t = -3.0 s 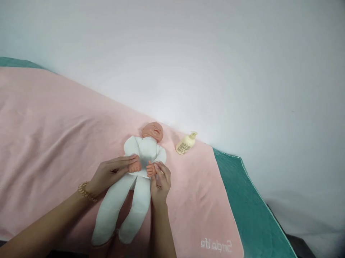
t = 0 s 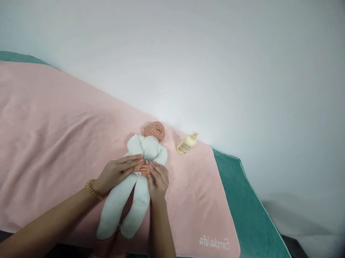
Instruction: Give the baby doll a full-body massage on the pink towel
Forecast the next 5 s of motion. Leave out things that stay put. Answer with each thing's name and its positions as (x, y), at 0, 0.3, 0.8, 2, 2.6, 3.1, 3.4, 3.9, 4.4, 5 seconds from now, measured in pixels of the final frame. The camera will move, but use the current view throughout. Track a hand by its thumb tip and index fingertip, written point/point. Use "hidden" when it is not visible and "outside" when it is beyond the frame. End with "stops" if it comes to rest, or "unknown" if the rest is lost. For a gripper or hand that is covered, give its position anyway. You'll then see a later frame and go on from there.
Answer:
left hand: (135, 167)/(142, 161) (119, 149)/(118, 142) (97, 138)/(102, 140) (142, 125)/(135, 134) (131, 125)/(129, 125) (113, 160)/(110, 155) unknown
right hand: (151, 172)/(149, 166) (171, 169)/(176, 164) (187, 171)/(189, 169) (170, 135)/(170, 134) (176, 148)/(179, 143) (164, 179)/(171, 171) (160, 184)/(167, 173) (179, 154)/(180, 148) (172, 135)/(169, 137) (174, 140)/(176, 135)

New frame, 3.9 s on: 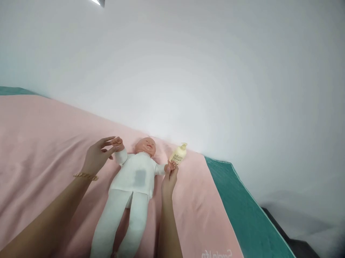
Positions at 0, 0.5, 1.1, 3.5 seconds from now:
left hand: (119, 145)/(115, 138) (133, 142)/(131, 144) (131, 141)/(125, 134) (131, 142)/(129, 146)
right hand: (170, 166)/(171, 160) (163, 148)/(160, 150) (164, 152)/(166, 148) (163, 146)/(165, 145)

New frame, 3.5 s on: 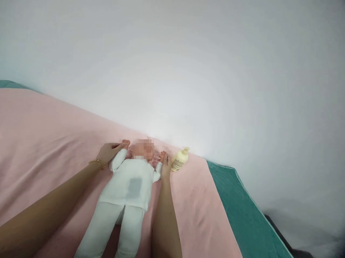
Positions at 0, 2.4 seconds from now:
right hand: (162, 151)/(165, 149) (161, 152)/(160, 155)

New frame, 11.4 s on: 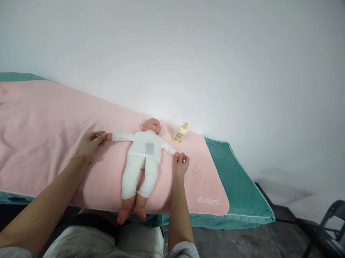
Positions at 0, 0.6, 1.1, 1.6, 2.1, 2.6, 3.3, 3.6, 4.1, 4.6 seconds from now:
left hand: (107, 134)/(105, 132) (101, 136)/(89, 128) (120, 227)/(127, 210) (112, 216)/(116, 203) (127, 167)/(130, 156) (134, 156)/(135, 147) (116, 212)/(126, 201) (115, 212)/(124, 201) (132, 171)/(134, 162) (137, 165)/(140, 156)
right hand: (182, 153)/(182, 154) (182, 154)/(182, 154) (182, 154)/(182, 154) (183, 152)/(186, 151) (158, 152)/(156, 144) (162, 149)/(162, 143) unknown

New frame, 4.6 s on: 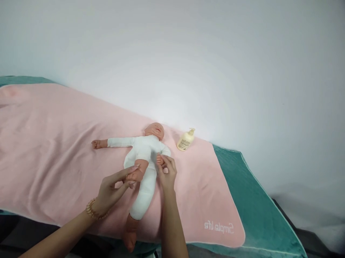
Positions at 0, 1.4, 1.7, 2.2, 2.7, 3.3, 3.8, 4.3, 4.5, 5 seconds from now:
left hand: (131, 179)/(135, 168) (122, 187)/(125, 174) (130, 164)/(132, 155) (107, 218)/(116, 202) (100, 240)/(112, 228) (114, 192)/(121, 180) (129, 172)/(131, 162) (108, 227)/(120, 219) (107, 238)/(118, 228) (102, 227)/(112, 217)
right hand: (161, 162)/(161, 155) (161, 162)/(162, 155) (154, 165)/(152, 157) (187, 162)/(186, 161) (189, 163)/(185, 164) (162, 163)/(164, 156) (158, 163)/(157, 157) (186, 163)/(187, 162) (187, 163)/(186, 164) (185, 161)/(186, 161)

